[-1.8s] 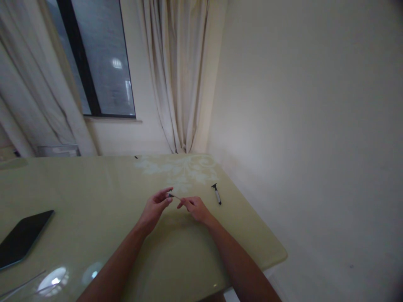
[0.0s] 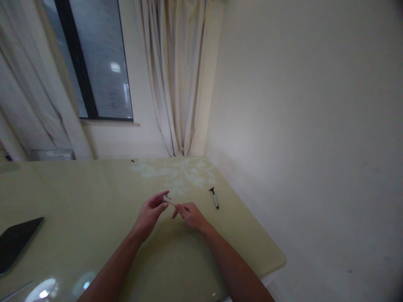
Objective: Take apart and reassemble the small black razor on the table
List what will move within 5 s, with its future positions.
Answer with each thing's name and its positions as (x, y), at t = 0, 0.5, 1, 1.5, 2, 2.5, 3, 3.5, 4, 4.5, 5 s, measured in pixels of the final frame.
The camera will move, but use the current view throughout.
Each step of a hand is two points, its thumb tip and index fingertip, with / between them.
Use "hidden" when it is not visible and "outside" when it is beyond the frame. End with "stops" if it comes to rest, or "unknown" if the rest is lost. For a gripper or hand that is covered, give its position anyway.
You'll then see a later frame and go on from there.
white toothbrush with dark bristles: (175, 206) (175, 205) (177, 204) (209, 178) (230, 191) (229, 193) (227, 191) stops
razor blade cartridge: (166, 198) (165, 198) (167, 199) (174, 203) (203, 196) (203, 197) stops
left hand: (170, 203)/(169, 192) (170, 203)/(169, 191) (171, 204)/(170, 193) (177, 207)/(175, 198) (202, 201)/(202, 193) (204, 200)/(202, 195) (200, 200)/(202, 196) (201, 201)/(202, 199) (198, 196)/(199, 197) (199, 203)/(201, 196) (202, 203)/(203, 197)
right hand: (177, 202)/(173, 215) (177, 202)/(174, 215) (178, 200)/(175, 215) (209, 182)/(206, 182) (227, 196)/(225, 197) (224, 196)/(224, 195) (219, 194)/(219, 192) (217, 194)/(217, 195) (215, 195)/(215, 195) (214, 196)/(215, 198) (213, 196)/(215, 199)

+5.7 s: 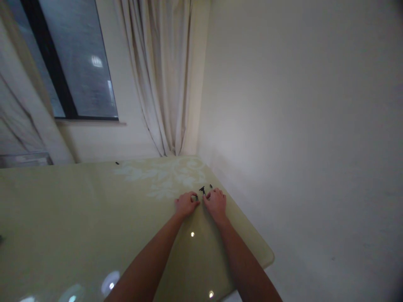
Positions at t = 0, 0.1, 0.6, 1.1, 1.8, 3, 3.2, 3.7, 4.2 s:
black and silver razor handle: (205, 195) (204, 196) (204, 196) (204, 194) (203, 190) (205, 197) (204, 198) (203, 196) (194, 196)
razor blade cartridge: (196, 198) (196, 199) (196, 199) (196, 198) (196, 198) (196, 198) (196, 198) (194, 198) (136, 213)
razor blade cartridge: (201, 188) (201, 188) (201, 187) (200, 188) (201, 187) (200, 186) (200, 188) (199, 188) (185, 191)
left hand: (197, 202)/(196, 196) (198, 202)/(196, 197) (198, 201)/(195, 196) (188, 217)/(187, 212) (161, 220)/(157, 229) (159, 219)/(156, 226) (156, 217)/(159, 219) (196, 201)/(193, 195) (135, 214)/(137, 210)
right hand: (205, 196)/(208, 198) (205, 196)/(208, 198) (205, 195)/(207, 198) (204, 195)/(206, 196) (194, 200)/(194, 201) (211, 194)/(211, 194) (208, 193)/(208, 195) (203, 197)/(205, 198) (195, 199)/(195, 198)

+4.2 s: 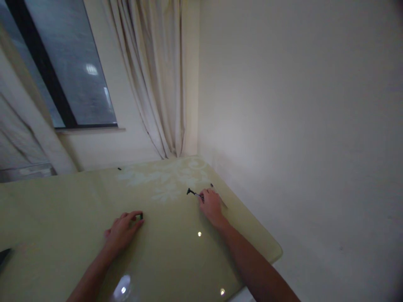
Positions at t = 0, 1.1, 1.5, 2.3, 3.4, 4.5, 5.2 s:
black and silver razor handle: (198, 195) (159, 211) (159, 211) (159, 211) (136, 214) (140, 211) (139, 214)
white toothbrush with dark bristles: (220, 197) (212, 194) (160, 208) hidden (150, 215) stops
razor blade cartridge: (141, 216) (143, 211) (141, 212) (132, 215) hidden (126, 217) (126, 217)
razor blade cartridge: (188, 191) (155, 199) (155, 199) (155, 199) (133, 205) (137, 203) (137, 204)
left hand: (141, 218)/(142, 214) (144, 215)/(145, 210) (143, 216)/(143, 211) (132, 217)/(133, 213) (139, 218)/(134, 228) (149, 216)/(144, 227) (142, 216)/(138, 227)
right hand: (198, 198)/(199, 198) (218, 194)/(215, 192) (168, 209)/(166, 206) (153, 207)/(157, 205) (161, 219)/(162, 217) stops

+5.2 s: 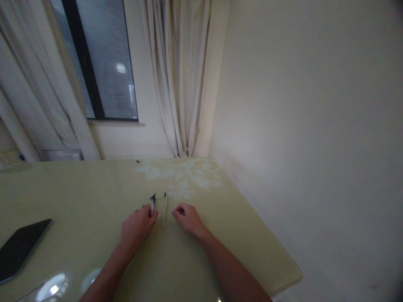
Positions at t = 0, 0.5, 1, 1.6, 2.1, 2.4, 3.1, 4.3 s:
black and silver razor handle: (153, 206) (153, 205) (153, 205) (153, 205) (153, 204) (152, 205) (186, 196) (191, 217)
razor blade cartridge: (152, 196) (154, 195) (154, 194) (154, 194) (154, 194) (154, 194) (182, 185) (174, 208)
left hand: (156, 209)/(151, 219) (152, 210)/(147, 217) (167, 214)/(159, 221) (162, 213)/(160, 221) (151, 207)/(147, 213) (155, 208)/(148, 214) (170, 207)/(170, 212) (175, 213)/(176, 202)
right hand: (173, 213)/(174, 214) (173, 213)/(173, 214) (174, 213)/(174, 212) (173, 214)/(173, 213) (174, 214)/(173, 213) (173, 214)/(173, 213) (180, 195)/(179, 201) (188, 208)/(191, 223)

